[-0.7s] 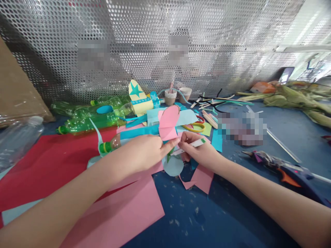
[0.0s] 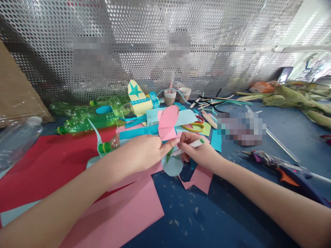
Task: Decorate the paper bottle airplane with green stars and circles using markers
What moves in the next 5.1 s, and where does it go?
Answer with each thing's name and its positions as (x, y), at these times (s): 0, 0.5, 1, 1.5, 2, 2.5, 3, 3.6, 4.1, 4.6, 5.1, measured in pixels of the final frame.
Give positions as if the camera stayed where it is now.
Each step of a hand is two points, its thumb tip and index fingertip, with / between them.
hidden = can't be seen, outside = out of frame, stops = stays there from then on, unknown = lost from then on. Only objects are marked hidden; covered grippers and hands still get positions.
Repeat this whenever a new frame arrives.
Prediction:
white marker with green end: (188, 147) (189, 146) (189, 146) (191, 141) (191, 141) (194, 142) (192, 143) stops
left hand: (177, 139)/(156, 161) (177, 139)/(156, 161) (176, 140)/(155, 161) (176, 138)/(152, 158) (167, 148)/(170, 155) (164, 159)/(170, 157) (189, 191)/(184, 169) (191, 192)/(185, 168) (188, 188)/(184, 168) stops
right hand: (177, 147)/(183, 149) (178, 147)/(184, 149) (178, 147)/(184, 149) (182, 136)/(187, 144) (183, 134)/(190, 141) (183, 136)/(190, 143) (180, 139)/(189, 143) stops

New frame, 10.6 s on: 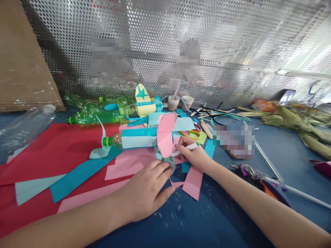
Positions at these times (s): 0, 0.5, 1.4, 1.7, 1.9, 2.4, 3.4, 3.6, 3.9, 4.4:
white marker with green end: (186, 149) (185, 150) (186, 150) (186, 150) (186, 150) (185, 149) (188, 149) (194, 143) (193, 143) (187, 146)
left hand: (175, 187)/(175, 170) (175, 187)/(175, 171) (174, 188)/(175, 171) (174, 188)/(175, 171) (175, 188)/(175, 170) (174, 188)/(176, 171) (174, 188)/(175, 171) (165, 170)/(170, 167) (159, 147)/(159, 154) (169, 140)/(167, 149)
right hand: (173, 146)/(181, 150) (173, 147)/(181, 151) (175, 146)/(183, 151) (175, 146)/(183, 151) (175, 145)/(183, 150) (174, 146)/(182, 151) (179, 143)/(187, 149) (191, 130)/(195, 143) (193, 126)/(191, 142) (180, 139)/(181, 146)

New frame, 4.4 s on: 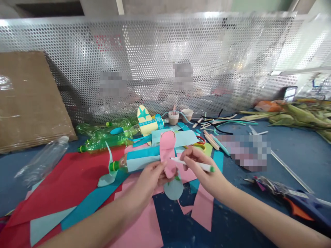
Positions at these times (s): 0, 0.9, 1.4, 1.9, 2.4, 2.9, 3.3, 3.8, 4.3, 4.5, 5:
white marker with green end: (192, 164) (186, 166) (190, 164) (195, 164) (192, 168) (189, 172) (188, 165) (187, 162) (192, 166) (194, 168) (195, 168)
left hand: (174, 159)/(173, 168) (173, 169)/(174, 173) (174, 166)/(174, 173) (174, 167)/(174, 173) (176, 167)/(175, 175) (173, 172)/(171, 177) (173, 173)/(174, 174) (174, 171)/(174, 172) (175, 172)/(177, 173) stops
right hand: (184, 158)/(187, 165) (177, 163)/(180, 167) (182, 161)/(186, 165) (189, 161)/(193, 166) (187, 167)/(190, 172) (183, 169)/(186, 175) (181, 162)/(183, 166) (180, 160)/(182, 162) (187, 165)/(188, 168) (190, 166)/(191, 170) (190, 167)/(194, 170)

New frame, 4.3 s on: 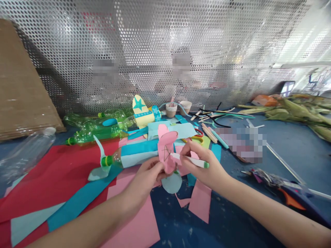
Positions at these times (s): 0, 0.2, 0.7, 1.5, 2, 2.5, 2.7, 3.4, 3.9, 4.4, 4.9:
white marker with green end: (190, 160) (192, 161) (193, 162) (184, 160) (191, 150) (185, 163) (184, 162) (188, 160) stops
right hand: (185, 159)/(186, 162) (187, 160)/(189, 164) (188, 160)/(192, 164) (177, 158)/(178, 161) (183, 144)/(186, 150) (178, 160)/(180, 161) (177, 159)/(178, 159) (180, 155)/(182, 159) stops

